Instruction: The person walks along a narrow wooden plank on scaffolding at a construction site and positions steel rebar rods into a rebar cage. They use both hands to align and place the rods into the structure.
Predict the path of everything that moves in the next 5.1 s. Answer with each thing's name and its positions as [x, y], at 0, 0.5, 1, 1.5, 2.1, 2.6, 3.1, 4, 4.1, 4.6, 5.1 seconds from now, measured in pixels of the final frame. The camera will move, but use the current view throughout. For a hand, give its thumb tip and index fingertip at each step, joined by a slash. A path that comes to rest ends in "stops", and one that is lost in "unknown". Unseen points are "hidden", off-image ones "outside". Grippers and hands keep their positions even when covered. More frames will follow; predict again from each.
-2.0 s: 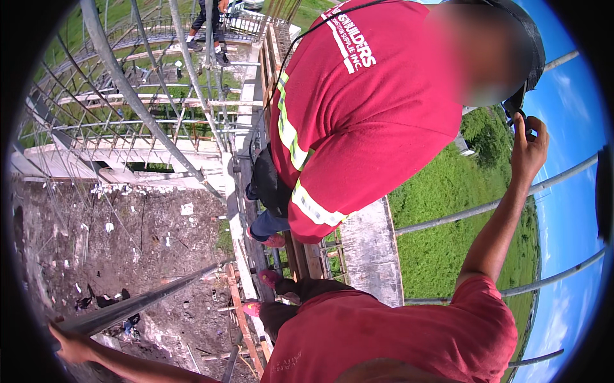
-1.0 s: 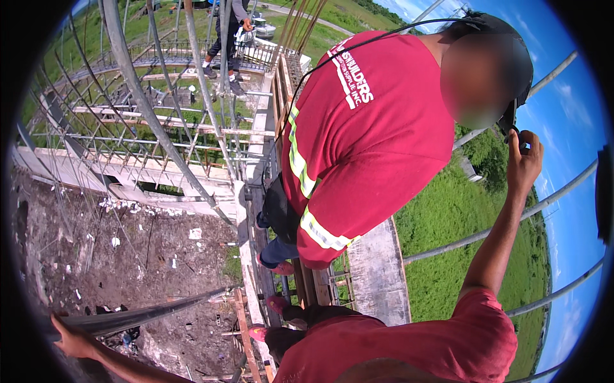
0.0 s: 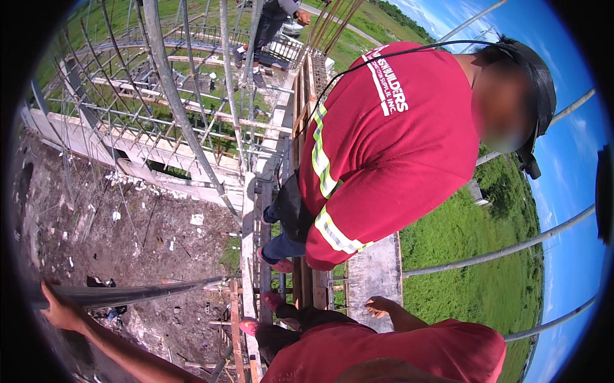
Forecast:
dark rusty steel rod (tying hook): hidden hidden hidden hidden hidden hidden hidden [297, 56] [297, 56] [294, 58] [239, 112]
right hand: [366, 304]/[367, 304] [355, 282]/[355, 282] [352, 290]/[352, 290] [347, 287]/[347, 287] [345, 288]/[346, 290] [247, 319]/[241, 311] [205, 161]/[216, 147] [265, 90]/[290, 93] [270, 84]/[295, 92] [282, 62]/[283, 67] [230, 119]/[227, 125]

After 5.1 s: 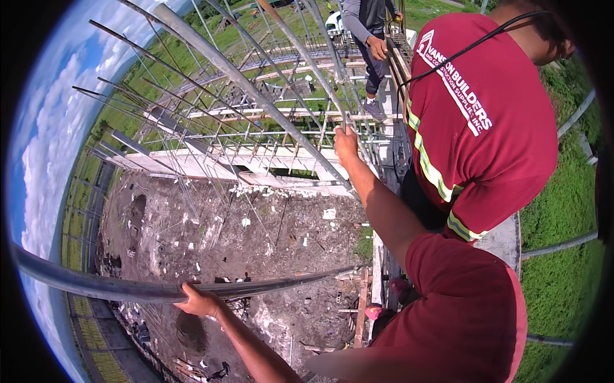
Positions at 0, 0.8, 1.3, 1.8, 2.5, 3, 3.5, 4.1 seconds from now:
dark rusty steel rod (tying hook): [343, 122] [371, 278] [357, 296] [154, 320] [143, 303] [145, 308] stops
left hand: [182, 283]/[177, 286] [318, 301]/[325, 298] [315, 289]/[327, 288] [157, 305]/[171, 289] [144, 289]/[158, 284] [148, 292]/[157, 287] stops
right hand: [338, 127]/[337, 133] [379, 289]/[383, 284] [382, 319]/[374, 302] [596, 198]/[584, 178] unknown

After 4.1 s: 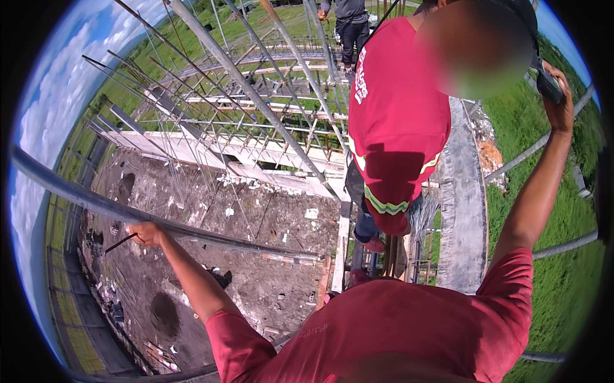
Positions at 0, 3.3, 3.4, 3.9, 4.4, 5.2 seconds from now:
dark rusty steel rod (tying hook): [120, 243] [104, 247] [104, 246] stops
left hand: [126, 227]/[134, 225] [115, 224]/[113, 228] [116, 226]/[114, 229] [115, 222]/[114, 233] [116, 220]/[114, 232] [123, 216]/[126, 234]
right hand: [562, 81]/[550, 66] [408, 260]/[408, 261] stops

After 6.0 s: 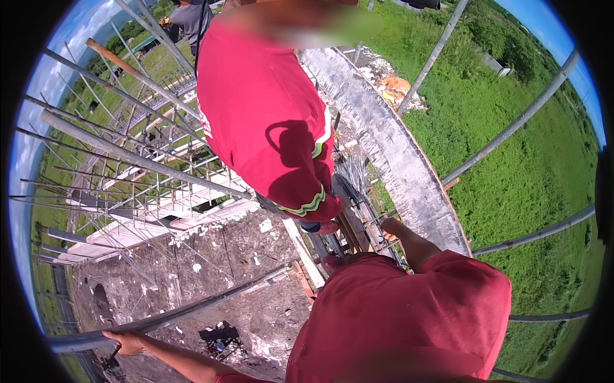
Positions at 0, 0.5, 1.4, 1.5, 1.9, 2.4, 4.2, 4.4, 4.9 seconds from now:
dark rusty steel rod (tying hook): [114, 353] [110, 354] [111, 352] [112, 354] [113, 354] [113, 355] [101, 340] [101, 341] [102, 346]
left hand: [103, 328]/[120, 339] [102, 325]/[117, 338] [105, 325]/[120, 337] [105, 325]/[121, 338] [106, 326]/[122, 339] [107, 326]/[123, 337] [94, 313]/[110, 327] [94, 314]/[110, 328] [98, 320]/[114, 332]
right hand: [380, 228]/[381, 232] [335, 265]/[332, 261] outside outside [279, 204]/[251, 173] [315, 190]/[290, 152] [381, 111]/[373, 110] [388, 183]/[387, 183] [362, 217]/[362, 217]

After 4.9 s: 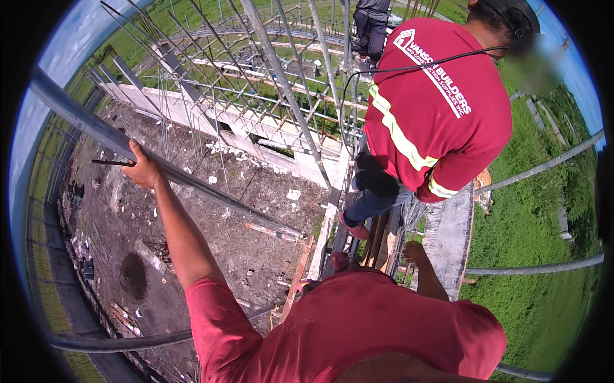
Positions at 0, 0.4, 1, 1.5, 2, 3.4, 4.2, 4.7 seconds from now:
dark rusty steel rod (tying hook): [111, 163] [127, 168] [303, 347] [307, 348] [311, 348] outside outside hidden
left hand: [134, 138]/[134, 162] [137, 175]/[145, 189] [309, 348]/[311, 353] [314, 341]/[316, 345] [317, 345]/[324, 347] outside outside outside
right hand: [406, 244]/[404, 245] [397, 250]/[396, 249] [293, 207]/[290, 192] [170, 153]/[179, 138] [167, 155]/[179, 136] [135, 324]/[128, 304] outside outside

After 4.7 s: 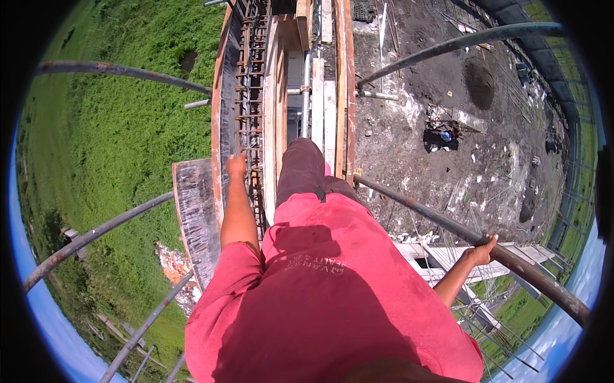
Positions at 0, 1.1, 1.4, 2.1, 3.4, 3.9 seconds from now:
dark rusty steel rod (tying hook): hidden [266, 147] [256, 146] [258, 91] [313, 46] [317, 44]
light gray steel rod: hidden hidden hidden hidden [253, 45] [308, 54]
left hand: [243, 154]/[235, 157] [247, 135]/[250, 137] [255, 141]/[257, 147] [269, 84]/[275, 84] [260, 54]/[260, 56] [256, 54]/[247, 55]
right hand: [497, 235]/[492, 237] [411, 116]/[414, 118] [339, 46]/[341, 47] [287, 95]/[284, 91] [320, 54]/[320, 58] [322, 53]/[322, 57]

